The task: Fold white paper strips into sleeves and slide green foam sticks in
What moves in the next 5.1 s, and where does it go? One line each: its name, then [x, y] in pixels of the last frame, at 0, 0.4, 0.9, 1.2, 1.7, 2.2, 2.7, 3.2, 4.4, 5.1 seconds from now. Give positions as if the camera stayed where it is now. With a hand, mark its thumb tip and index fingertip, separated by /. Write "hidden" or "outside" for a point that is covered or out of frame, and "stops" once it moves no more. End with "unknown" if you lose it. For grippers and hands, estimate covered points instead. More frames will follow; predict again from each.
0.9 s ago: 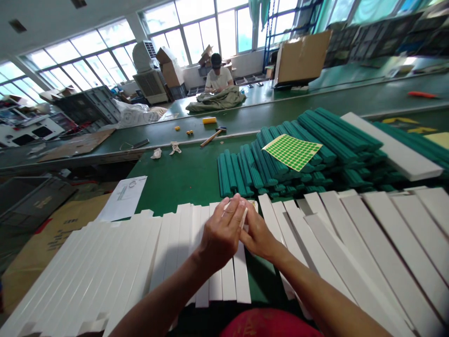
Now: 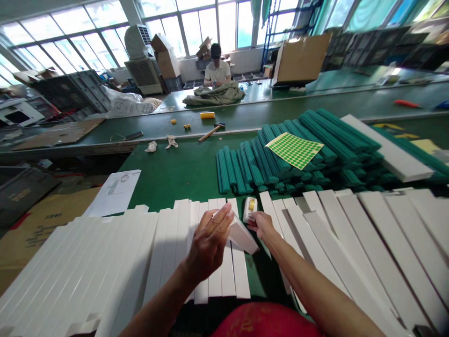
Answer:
long white paper sleeve: [239, 233] [236, 233] [235, 231] [238, 231] [246, 246] [258, 244] [274, 239] [264, 240] [193, 266] [207, 247]
left hand: [224, 233]/[236, 217] [220, 231]/[230, 215] [221, 231]/[230, 214] [229, 223]/[234, 208] [231, 220]/[236, 205] [252, 226]/[256, 210] [271, 239]/[270, 218] [271, 259]/[272, 228] [201, 253]/[196, 237] [274, 183]/[271, 180]
right hand: [250, 213]/[252, 213] [247, 219]/[253, 222] [247, 220]/[249, 224] [246, 217]/[249, 223] [247, 223]/[252, 227] [271, 217]/[270, 221] [276, 229]/[279, 223] [271, 237]/[273, 228] [198, 233]/[201, 246] [333, 232]/[328, 234]

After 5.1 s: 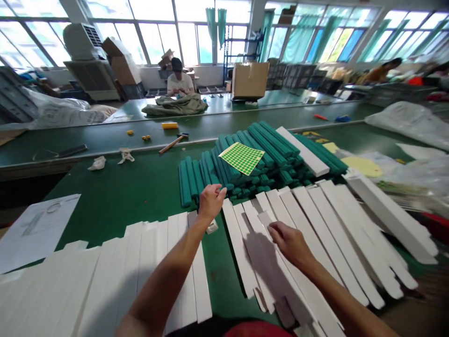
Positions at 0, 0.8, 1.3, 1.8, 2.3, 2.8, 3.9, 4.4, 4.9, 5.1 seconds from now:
long white paper sleeve: [291, 267] [292, 265] [321, 278] [263, 260] [209, 236] [188, 226] [191, 214] [204, 225] [223, 245] [217, 250]
bundle of green foam sticks: hidden hidden hidden hidden hidden hidden hidden hidden [232, 201] [219, 226]
left hand: [224, 191]/[222, 189] [248, 229]/[250, 228] [268, 295]/[252, 220] [278, 305]/[267, 231] [224, 249]/[223, 220] [200, 215]/[173, 208] [213, 213]/[181, 196] [222, 219]/[187, 200] [237, 228]/[200, 210] [237, 234]/[198, 216]
right hand: [272, 229]/[270, 231] [278, 251]/[287, 245] unknown

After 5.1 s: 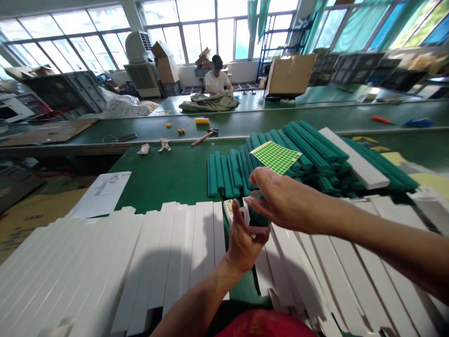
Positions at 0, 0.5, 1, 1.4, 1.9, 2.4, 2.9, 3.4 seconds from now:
long white paper sleeve: [257, 230] [252, 223] [248, 223] [246, 222] [243, 221] [241, 221] [240, 221] [237, 224]
left hand: [268, 227]/[233, 202] [264, 235]/[243, 206] [240, 217]/[234, 201] [246, 223]/[245, 204] [243, 217]/[247, 199] [237, 212]/[244, 199] [236, 216]/[246, 199] [228, 223]/[241, 206]
right hand: [249, 196]/[254, 187] [260, 206]/[250, 204] [251, 203]/[248, 199] [263, 210]/[248, 200] [234, 220]/[244, 197] [231, 222]/[239, 197] [230, 223]/[237, 196] [231, 231]/[231, 203]

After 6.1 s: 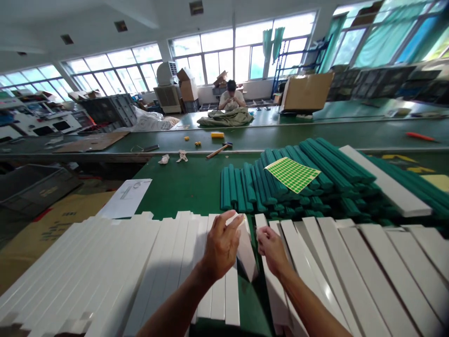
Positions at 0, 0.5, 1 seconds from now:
left hand: [237, 232]/[243, 217] [252, 235]/[244, 209] [251, 240]/[260, 224]

